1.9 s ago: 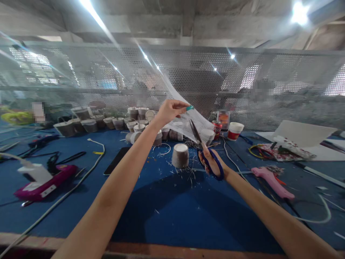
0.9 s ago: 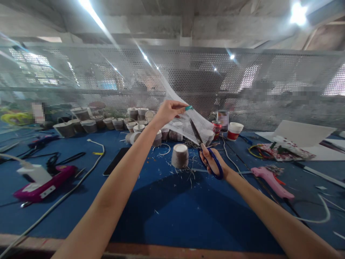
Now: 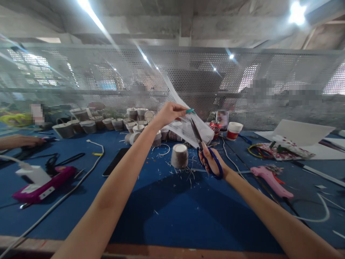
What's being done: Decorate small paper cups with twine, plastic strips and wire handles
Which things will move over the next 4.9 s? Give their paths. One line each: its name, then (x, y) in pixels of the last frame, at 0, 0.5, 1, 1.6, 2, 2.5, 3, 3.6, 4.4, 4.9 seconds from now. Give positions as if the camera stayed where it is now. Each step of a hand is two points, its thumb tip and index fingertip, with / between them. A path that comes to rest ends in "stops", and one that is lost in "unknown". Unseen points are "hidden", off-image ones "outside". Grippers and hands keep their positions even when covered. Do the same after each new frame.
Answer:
left hand: (190, 112)/(191, 111) (189, 113)/(191, 110) (189, 110)/(192, 105) (189, 111)/(189, 105) (189, 110)/(191, 108) (189, 109)/(191, 106) (188, 109)/(190, 106) (191, 112)/(194, 108) (190, 112)/(193, 103) (188, 111)/(191, 107)

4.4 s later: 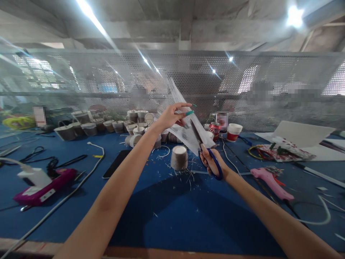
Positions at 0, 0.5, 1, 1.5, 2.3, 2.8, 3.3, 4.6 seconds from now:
translucent white plastic mesh sheet: (185, 120) (182, 121) (183, 121) (185, 120) (187, 119) (189, 120) (191, 121) (195, 118)
left hand: (189, 114)/(192, 106) (188, 113)/(190, 109) (188, 117)/(193, 109) (188, 119)/(190, 109) (185, 133)/(193, 118) (187, 130)/(193, 112) (187, 132)/(195, 110) (192, 133)/(201, 113)
right hand: (200, 149)/(204, 162) (199, 149)/(204, 162) (204, 147)/(203, 162) (204, 146)/(200, 162) (215, 135)/(207, 169) (213, 139)/(203, 162) (212, 144)/(197, 160) (211, 144)/(203, 161)

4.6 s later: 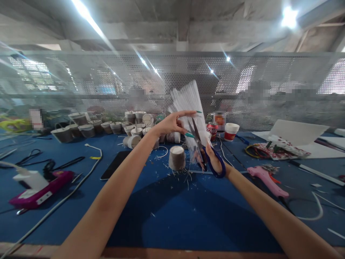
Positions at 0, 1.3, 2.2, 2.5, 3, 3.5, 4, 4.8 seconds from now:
translucent white plastic mesh sheet: (191, 119) (190, 117) (190, 116) (190, 116) (192, 117) (194, 117) (200, 119) (206, 120)
left hand: (188, 133)/(197, 113) (187, 133)/(196, 110) (188, 133)/(197, 110) (188, 134)/(195, 109) (188, 133)/(196, 110) (188, 134)/(198, 110) (189, 136)/(199, 111) (191, 139)/(200, 108)

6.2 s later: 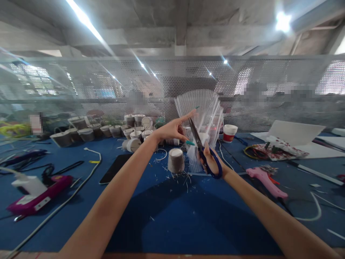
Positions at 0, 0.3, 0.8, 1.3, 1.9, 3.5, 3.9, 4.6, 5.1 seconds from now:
left hand: (189, 143)/(197, 109) (189, 142)/(194, 108) (190, 128)/(194, 114) (189, 133)/(196, 114) (188, 136)/(195, 118) (188, 139)/(194, 110) stops

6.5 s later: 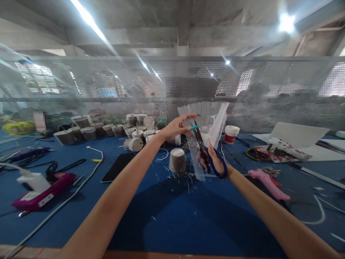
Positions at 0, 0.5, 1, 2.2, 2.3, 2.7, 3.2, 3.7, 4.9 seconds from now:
left hand: (194, 131)/(199, 115) (193, 137)/(199, 116) (193, 138)/(201, 115) (193, 140)/(201, 114) (193, 139)/(200, 114) (193, 140)/(200, 113) (192, 127)/(194, 116) (191, 135)/(197, 116) (192, 140)/(201, 119)
right hand: (209, 144)/(200, 157) (208, 145)/(200, 159) (209, 145)/(199, 157) (204, 145)/(203, 160) (204, 145)/(203, 160) (205, 145)/(204, 161) (203, 145)/(203, 160) (202, 147)/(201, 161) (205, 147)/(201, 161)

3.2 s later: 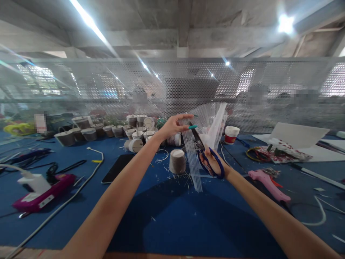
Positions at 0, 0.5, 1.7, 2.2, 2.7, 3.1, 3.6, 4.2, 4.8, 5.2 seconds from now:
left hand: (191, 128)/(194, 117) (190, 136)/(197, 117) (192, 140)/(201, 120) (191, 140)/(199, 118) (189, 135)/(195, 121) (188, 140)/(197, 123) (187, 146)/(199, 127) (187, 146)/(198, 128) (189, 145)/(199, 133) (189, 146)/(200, 133)

